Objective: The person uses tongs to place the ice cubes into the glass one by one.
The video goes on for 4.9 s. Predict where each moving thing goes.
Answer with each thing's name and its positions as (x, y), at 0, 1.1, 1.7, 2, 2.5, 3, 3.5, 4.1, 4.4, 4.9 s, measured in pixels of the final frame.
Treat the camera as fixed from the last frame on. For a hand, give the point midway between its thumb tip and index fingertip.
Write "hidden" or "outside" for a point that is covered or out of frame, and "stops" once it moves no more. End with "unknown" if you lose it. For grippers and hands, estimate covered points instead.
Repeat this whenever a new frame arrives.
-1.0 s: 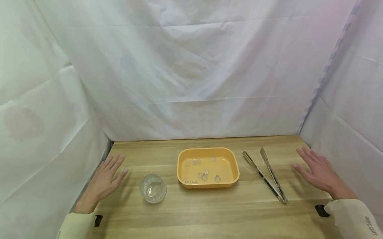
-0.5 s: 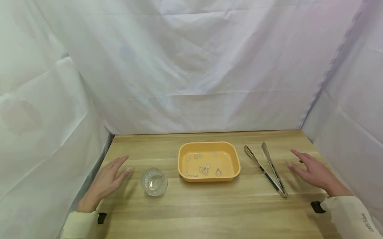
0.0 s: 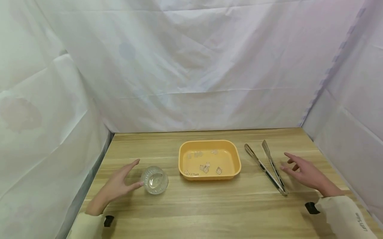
ribbed clear glass: (154, 181) (155, 181) (155, 180) (155, 180) (155, 180) (155, 179) (157, 181) (164, 185) (167, 186) (169, 188)
left hand: (139, 172) (152, 182) (154, 181) (156, 181) (156, 180) (157, 179) (159, 181) (165, 185) (168, 186) (170, 188)
right hand: (285, 162) (276, 167) (274, 168) stops

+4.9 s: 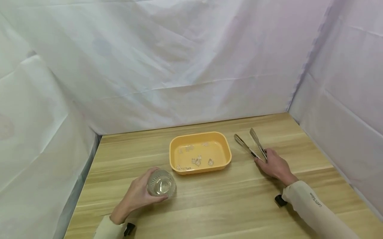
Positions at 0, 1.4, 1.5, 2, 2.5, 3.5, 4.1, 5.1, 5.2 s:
ribbed clear glass: (162, 185) (179, 189) (180, 189) (185, 190) (187, 191) stops
metal tongs: (257, 152) (255, 142) (255, 141) (253, 140) (248, 140) (235, 146) (227, 153) (222, 152) (222, 152)
left hand: (163, 185) (182, 190) (182, 190) (186, 192) (188, 192) (188, 192) (188, 192) (191, 191) (191, 191)
right hand: (262, 155) (262, 149) (261, 149) (259, 147) (254, 148) (242, 152) (234, 157) (229, 154) (229, 155)

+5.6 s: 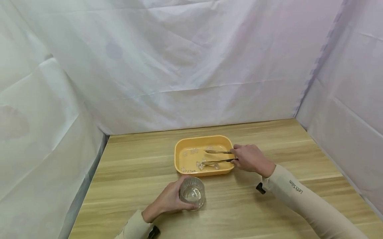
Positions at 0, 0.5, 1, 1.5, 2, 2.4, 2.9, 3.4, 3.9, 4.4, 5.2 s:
clear ice cube: (203, 160) (203, 160) hidden hidden hidden (203, 159) (202, 159) (202, 156) (202, 150) stops

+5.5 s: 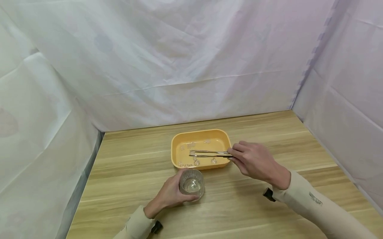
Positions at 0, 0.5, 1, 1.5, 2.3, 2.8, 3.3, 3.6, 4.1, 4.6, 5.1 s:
metal tongs: (220, 154) (217, 162) (217, 168) (217, 170) (219, 165) (221, 155) (222, 146) (220, 145) (216, 144) (211, 144) (211, 144)
clear ice cube: (192, 153) (189, 162) (189, 169) (187, 176) hidden hidden hidden hidden hidden hidden hidden
right hand: (230, 158) (228, 164) (227, 170) (227, 172) (228, 167) (230, 158) (230, 150) (228, 151) (223, 150) (219, 149) (218, 149)

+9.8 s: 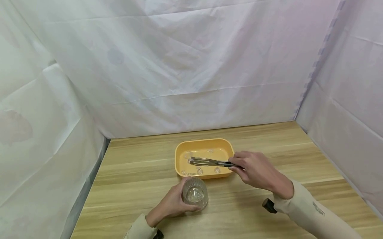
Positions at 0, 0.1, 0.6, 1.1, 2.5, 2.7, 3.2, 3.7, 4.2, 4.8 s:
metal tongs: (220, 163) (220, 166) (223, 177) (223, 179) (223, 177) (223, 173) (225, 162) (230, 153) (233, 151) (231, 150)
clear ice cube: (191, 161) (192, 164) (195, 176) (195, 180) hidden hidden hidden hidden hidden hidden
right hand: (230, 169) (232, 171) (234, 181) (234, 184) (232, 179) (231, 176) (232, 168) (237, 160) (240, 156) (239, 154)

